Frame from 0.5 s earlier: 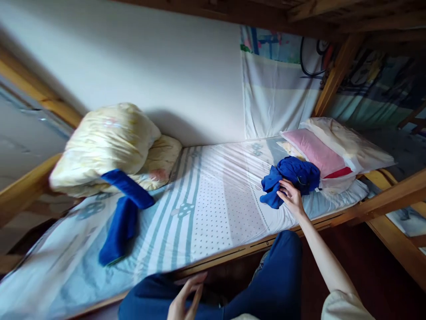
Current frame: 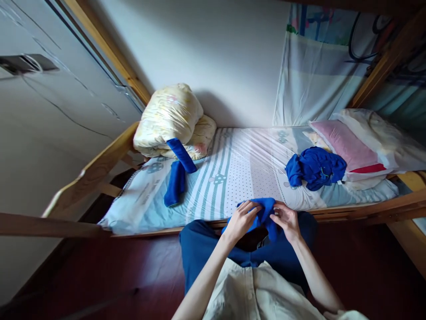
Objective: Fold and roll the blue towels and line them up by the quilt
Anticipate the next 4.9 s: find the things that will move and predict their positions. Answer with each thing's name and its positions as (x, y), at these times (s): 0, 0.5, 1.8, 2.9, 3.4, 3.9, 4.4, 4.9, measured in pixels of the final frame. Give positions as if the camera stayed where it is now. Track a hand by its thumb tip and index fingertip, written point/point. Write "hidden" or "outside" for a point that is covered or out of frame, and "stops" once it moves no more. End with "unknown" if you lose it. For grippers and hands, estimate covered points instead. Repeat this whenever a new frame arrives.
blue towel with white tag: (261, 216) (257, 224) (245, 222) (232, 232) (215, 237) (224, 234) (225, 211) (230, 214)
left hand: (255, 211)/(264, 209) (257, 222)/(264, 222) (213, 218)/(220, 214) (154, 234)/(167, 225) unknown
right hand: (270, 214)/(270, 205) (257, 231)/(259, 217) (286, 220)/(279, 214) (321, 237)/(323, 240) (298, 258)/(309, 267) (318, 222)/(316, 226) (321, 195)/(322, 198) (314, 197)/(313, 198)

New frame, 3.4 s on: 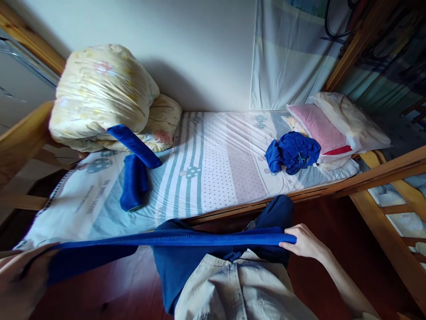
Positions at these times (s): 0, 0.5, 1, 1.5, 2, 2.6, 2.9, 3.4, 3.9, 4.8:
blue towel with white tag: (186, 240) (194, 237) (195, 211) (204, 211) (204, 166) (212, 180) stops
right hand: (280, 241)/(289, 247) (297, 206)/(295, 209) (299, 179)/(300, 182) (293, 182)/(292, 182) (280, 150)/(276, 150) (267, 185)/(263, 187) (271, 188)/(265, 189) (252, 188)/(249, 185) (205, 194)/(201, 187) (244, 181)/(245, 174)

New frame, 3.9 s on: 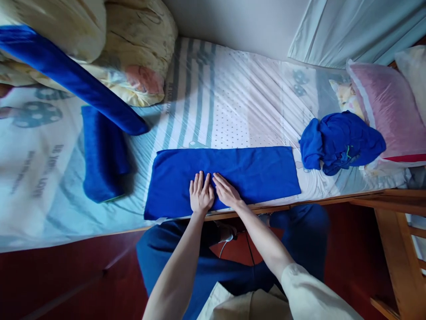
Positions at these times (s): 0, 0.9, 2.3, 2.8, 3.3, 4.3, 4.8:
left hand: (210, 186)/(208, 173) (210, 186)/(209, 172) (227, 179)/(232, 169) (179, 163)/(173, 152) (172, 160)/(163, 148) (158, 153)/(160, 150) (154, 139)/(154, 139)
right hand: (216, 187)/(211, 175) (270, 176)/(270, 165) (233, 182)/(234, 169) (233, 182)/(233, 168) (210, 177)/(209, 164) (289, 149)/(289, 146) (291, 143)/(292, 144)

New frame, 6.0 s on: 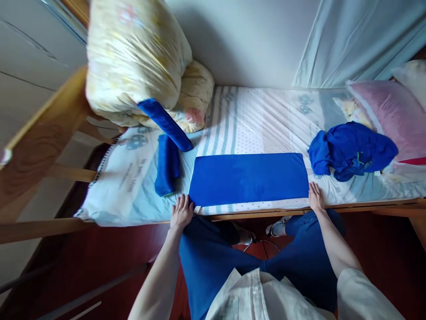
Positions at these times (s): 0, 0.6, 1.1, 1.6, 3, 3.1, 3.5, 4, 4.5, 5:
blue towel with white tag: (250, 179) (250, 179) (250, 179) (250, 179) (254, 179) (253, 185) (267, 187) (275, 189) (283, 230) (271, 180)
left hand: (191, 203)/(187, 195) (205, 222)/(205, 212) (260, 211)/(258, 207) (256, 205)/(255, 202) (224, 197)/(227, 202) (212, 190)/(216, 195) (200, 156)/(203, 159) (211, 155)/(201, 152) (212, 225)/(204, 196) (230, 148)/(222, 142)
right hand: (310, 190)/(308, 182) (298, 204)/(297, 197) (262, 183)/(257, 184) (254, 158)/(249, 158) (269, 141)/(269, 142) (279, 144)/(278, 143) (317, 163)/(313, 152) (342, 172)/(338, 157) (354, 220)/(345, 199) (315, 156)/(317, 149)

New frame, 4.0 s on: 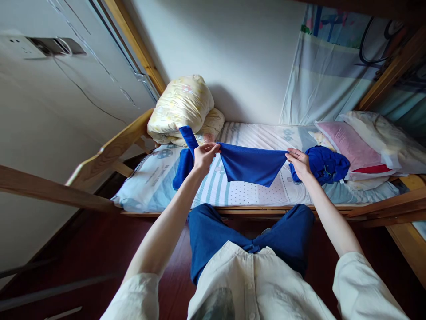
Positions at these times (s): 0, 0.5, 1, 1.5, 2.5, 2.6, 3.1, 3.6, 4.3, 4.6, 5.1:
blue towel with white tag: (252, 164) (253, 181) (253, 167) (252, 168) (253, 184) (253, 185) (252, 184) (252, 187) (252, 187) (252, 189) (251, 183)
left hand: (222, 143)/(216, 145) (219, 168)/(215, 164) (230, 146)/(226, 145) (230, 177)/(229, 175) (231, 202)/(229, 202) (231, 200)/(229, 200) (236, 180)/(232, 181) (237, 167)/(236, 166) (237, 164)/(238, 165) (238, 167)/(238, 166) (239, 163)/(238, 160)
right hand: (283, 154)/(286, 150) (288, 176)/(290, 172) (278, 154)/(281, 152) (274, 182)/(274, 180) (270, 201)/(274, 203) (270, 199)/(274, 202) (267, 181)/(272, 184) (267, 169)/(268, 170) (268, 166)/(268, 167) (265, 168)/(266, 168) (263, 165)/(264, 164)

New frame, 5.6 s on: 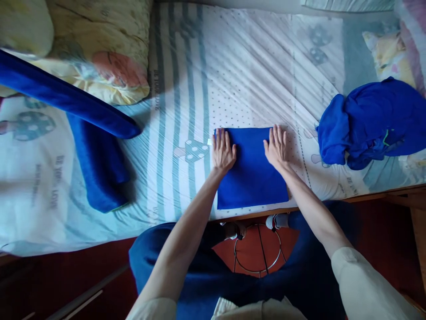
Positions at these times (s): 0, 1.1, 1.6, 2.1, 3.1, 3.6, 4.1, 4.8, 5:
blue towel with white tag: (250, 167) (250, 167) (250, 167) (250, 167) (250, 167) (252, 177) (253, 179) (251, 170) (252, 169)
left hand: (238, 147)/(231, 131) (246, 197)/(241, 181) (235, 148)/(227, 133) (238, 189)/(232, 174) (219, 203)/(219, 201) (218, 208)/(217, 209) (224, 212)/(223, 210) (220, 201)/(221, 196) (221, 198)/(221, 193)
right hand: (261, 144)/(266, 128) (260, 190)/(263, 173) (262, 148)/(264, 132) (266, 178)/(268, 163) (284, 189)/(283, 191) (282, 200)/(290, 203) (283, 202)/(286, 202) (283, 192)/(282, 188) (281, 189)/(281, 184)

